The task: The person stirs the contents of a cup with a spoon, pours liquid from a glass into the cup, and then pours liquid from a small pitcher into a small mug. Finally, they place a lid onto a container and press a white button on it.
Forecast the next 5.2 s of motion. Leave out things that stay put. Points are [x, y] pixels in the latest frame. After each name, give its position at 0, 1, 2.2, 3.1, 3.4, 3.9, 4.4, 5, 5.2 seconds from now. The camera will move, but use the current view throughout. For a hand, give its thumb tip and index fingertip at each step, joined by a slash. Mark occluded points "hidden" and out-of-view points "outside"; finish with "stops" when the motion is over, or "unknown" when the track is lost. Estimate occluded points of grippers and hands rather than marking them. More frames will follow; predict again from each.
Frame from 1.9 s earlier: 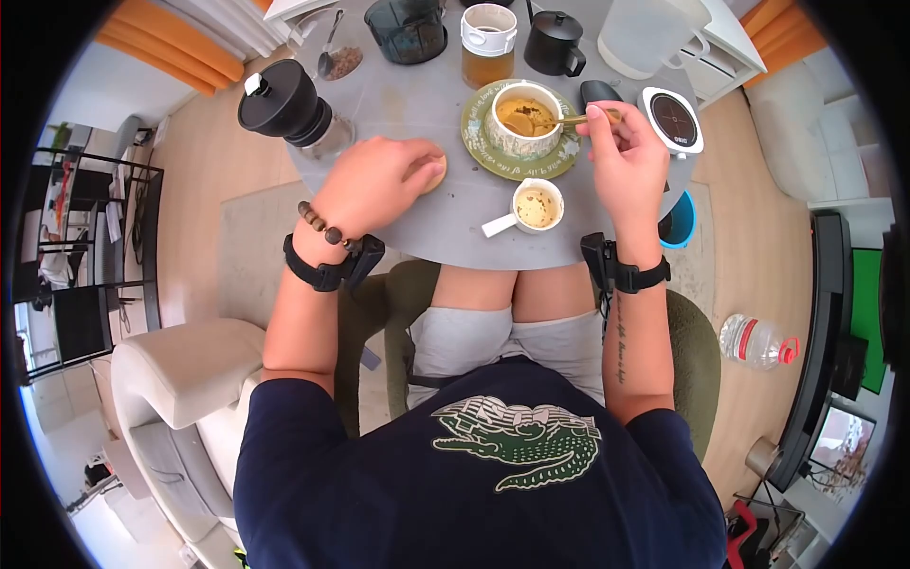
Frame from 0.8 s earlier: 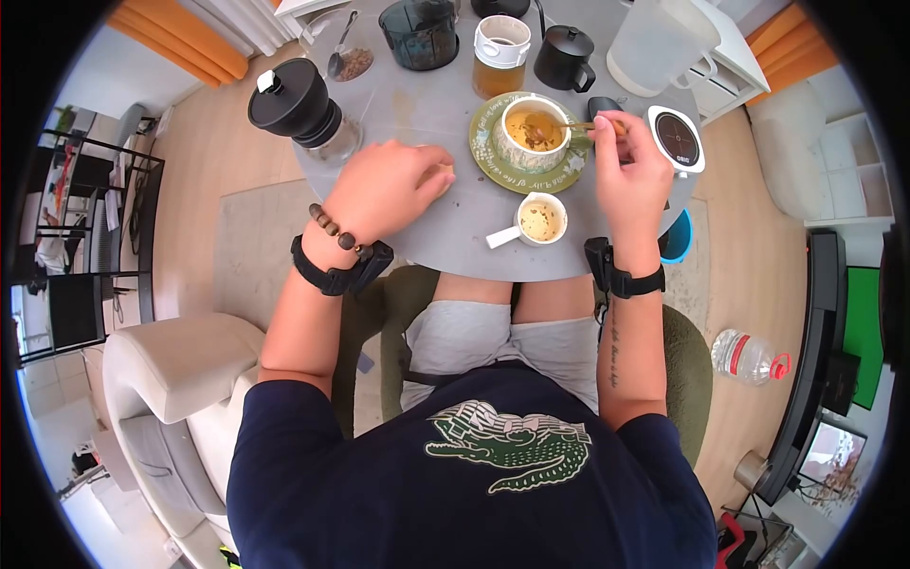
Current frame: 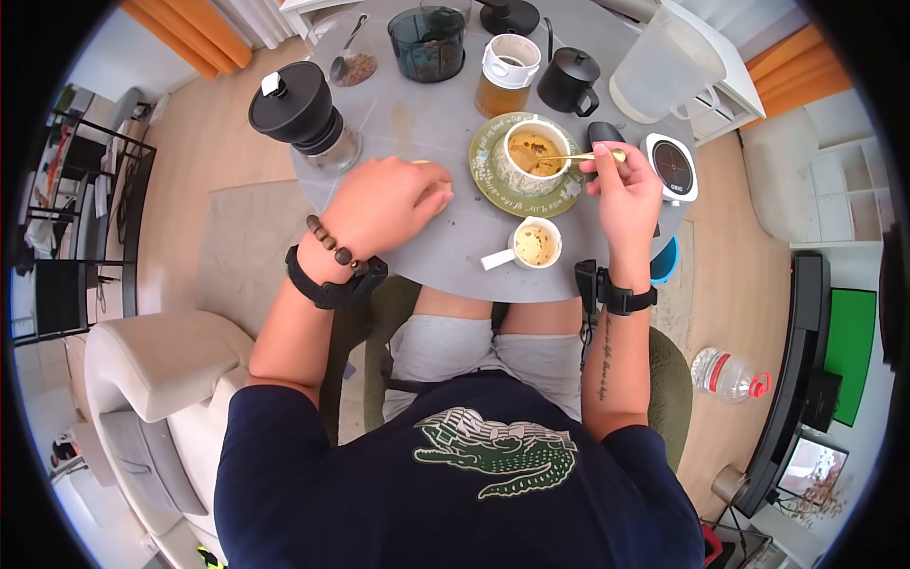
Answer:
gold spoon: [569, 156] [572, 160] [576, 166] [571, 170] [569, 169] [575, 165] [577, 158] [587, 144] [581, 145]
left hand: [444, 194]/[441, 190] [447, 197]/[443, 188] [451, 204]/[450, 188] [446, 197]/[443, 182] [445, 196]/[443, 182] [441, 188]/[440, 177] [444, 178]/[441, 172] stops
right hand: [597, 146]/[591, 147] [588, 151]/[583, 149] [592, 160]/[590, 155] [588, 160]/[585, 156] [589, 160]/[586, 158] [599, 158]/[592, 159] [613, 150]/[605, 151] [612, 146]/[611, 141] [602, 147]/[603, 144]

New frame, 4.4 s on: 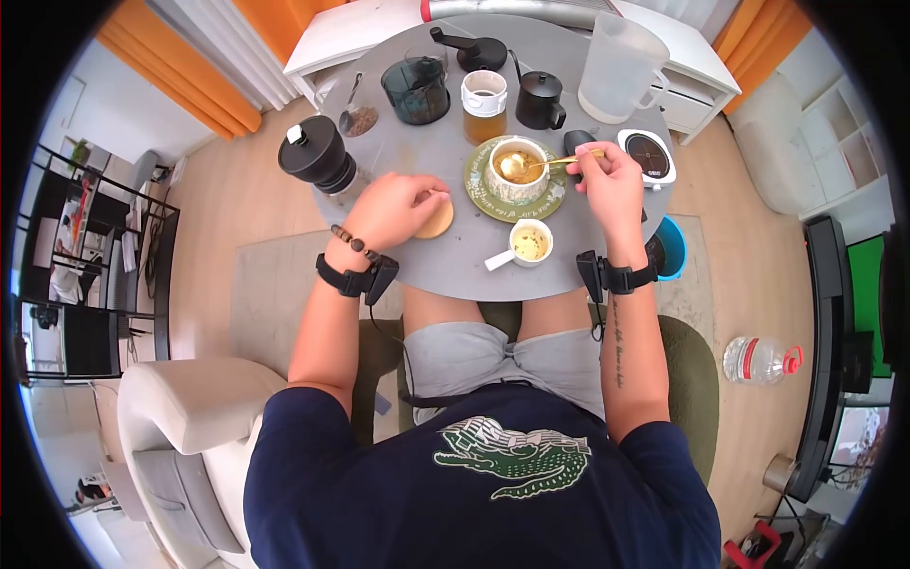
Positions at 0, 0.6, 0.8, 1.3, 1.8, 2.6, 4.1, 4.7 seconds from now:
gold spoon: [552, 162] [553, 146] [549, 149] [548, 159] [563, 152] [514, 72] [540, 146] [538, 151]
left hand: [442, 197]/[440, 194] [447, 196]/[448, 190] [445, 195]/[445, 191] [446, 201]/[446, 195] [447, 196]/[444, 195] [444, 200]/[440, 200] [507, 120]/[499, 119] [598, 257]/[603, 241]
right hand: [580, 148]/[575, 151] [574, 142]/[573, 139] [567, 146]/[568, 144] [572, 145]/[568, 148] [593, 139]/[588, 141] [540, 65]/[537, 63] [559, 137]/[560, 132] [562, 141]/[561, 137]

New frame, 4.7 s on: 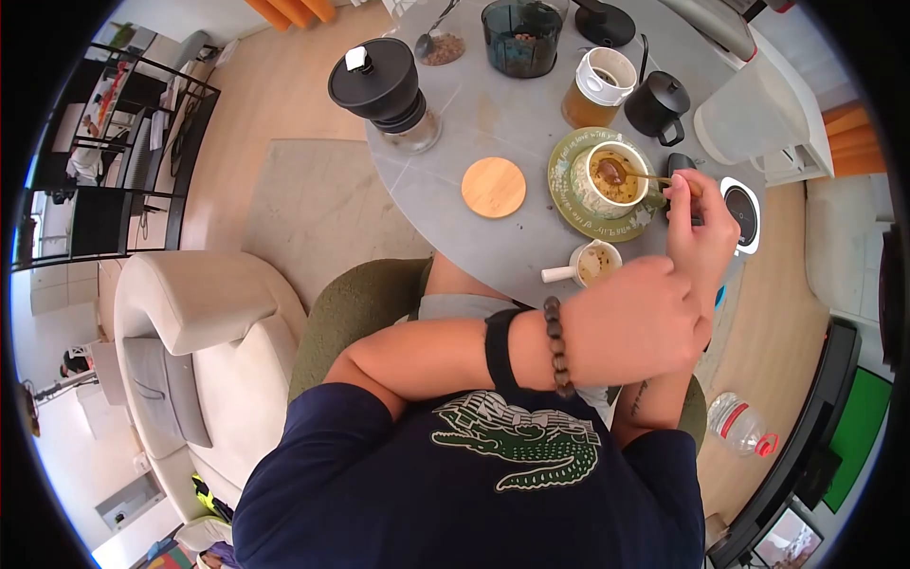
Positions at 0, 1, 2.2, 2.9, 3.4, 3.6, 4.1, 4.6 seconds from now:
left hand: [664, 336]/[676, 323] [637, 310]/[632, 298] [508, 204]/[522, 195] stops
right hand: [677, 180]/[678, 175] [682, 184]/[682, 177] [666, 191]/[667, 185] [658, 181]/[659, 171] stops

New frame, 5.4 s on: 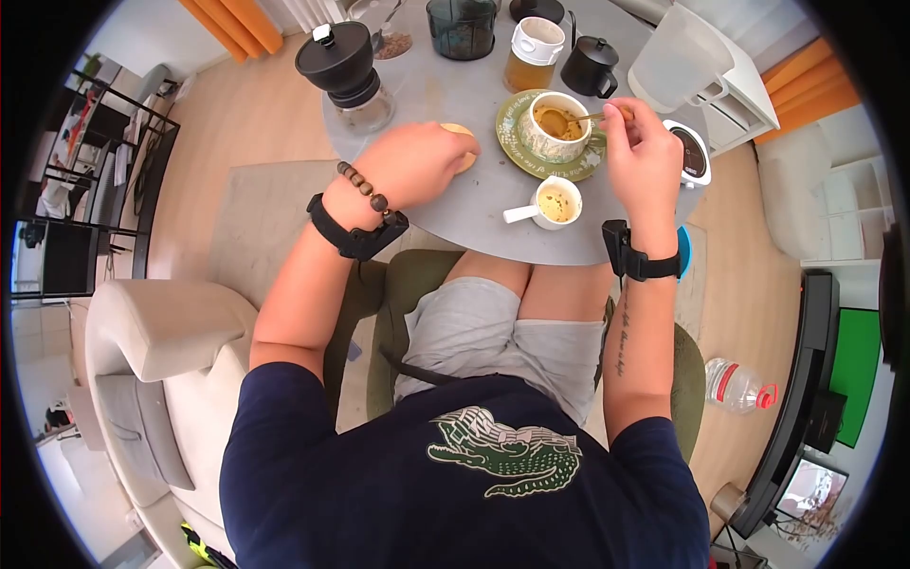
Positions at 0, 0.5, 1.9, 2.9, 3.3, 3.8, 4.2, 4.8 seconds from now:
right hand: [608, 107]/[609, 107] [601, 108]/[603, 106] [612, 115]/[612, 113] [621, 120]/[621, 99] [613, 113]/[613, 99] [609, 119]/[608, 112] [602, 115]/[601, 114] [626, 117]/[621, 117]

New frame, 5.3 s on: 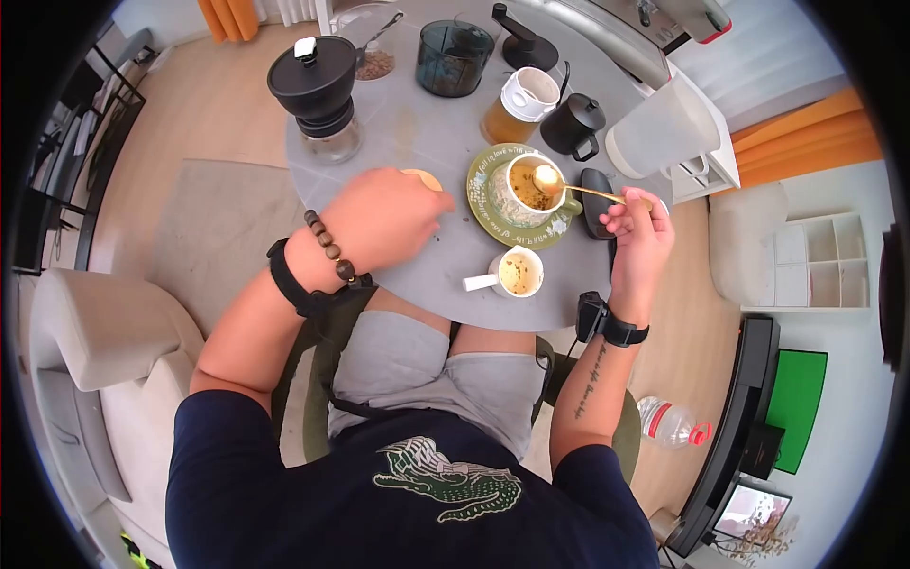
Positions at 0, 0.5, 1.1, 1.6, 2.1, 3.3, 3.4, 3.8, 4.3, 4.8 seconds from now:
gold spoon: [589, 191] [601, 102] [582, 91] [596, 112] [618, 129] [569, 217] stops
left hand: [428, 224]/[442, 211] [428, 220]/[442, 210] [434, 218]/[449, 210] [439, 221]/[452, 207] [437, 214]/[450, 201] [436, 216]/[448, 205] [436, 214]/[446, 205] [450, 203]/[455, 196] [451, 192]/[456, 181] [448, 192]/[449, 184]
right hand: [632, 190]/[622, 187] [653, 112]/[643, 110] [608, 101]/[608, 94] [615, 118]/[609, 109] [649, 149]/[638, 135] [586, 238]/[588, 229] stops

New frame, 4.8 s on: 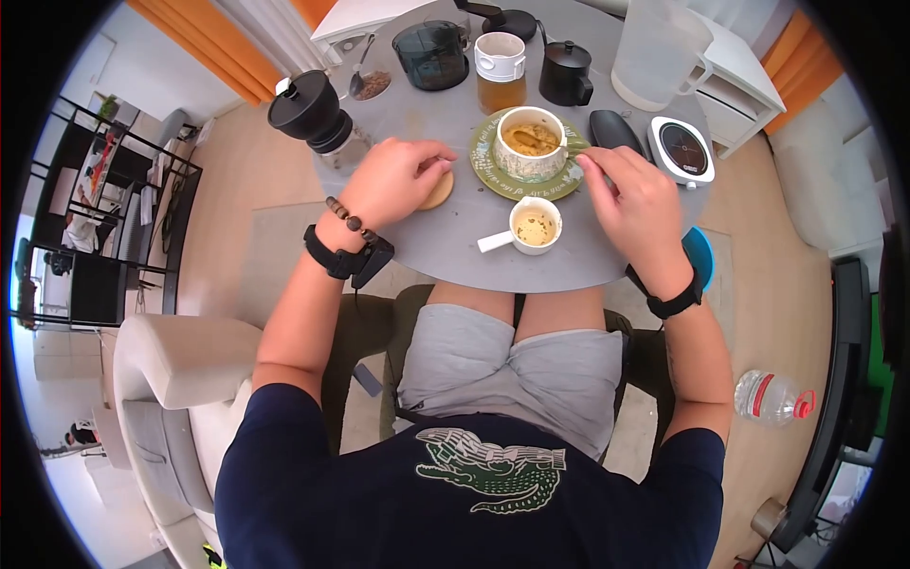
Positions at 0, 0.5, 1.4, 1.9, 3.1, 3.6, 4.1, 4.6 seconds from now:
gold spoon: [557, 147] [561, 145] [562, 143] [560, 140] [557, 161] [567, 165] [479, 134] [500, 138]
left hand: [444, 164]/[448, 159] [447, 165]/[449, 160] [448, 167]/[449, 161] [454, 162]/[448, 163] [523, 185]/[536, 151] [549, 164]/[551, 151] [436, 137]/[436, 121] [464, 137]/[457, 132]
right hand: [585, 164]/[586, 158] [589, 160]/[593, 156] [588, 158]/[591, 151] [589, 158]/[591, 154] [576, 182]/[586, 174] [586, 187]/[590, 174] [603, 180]/[593, 144] [597, 180]/[593, 147]

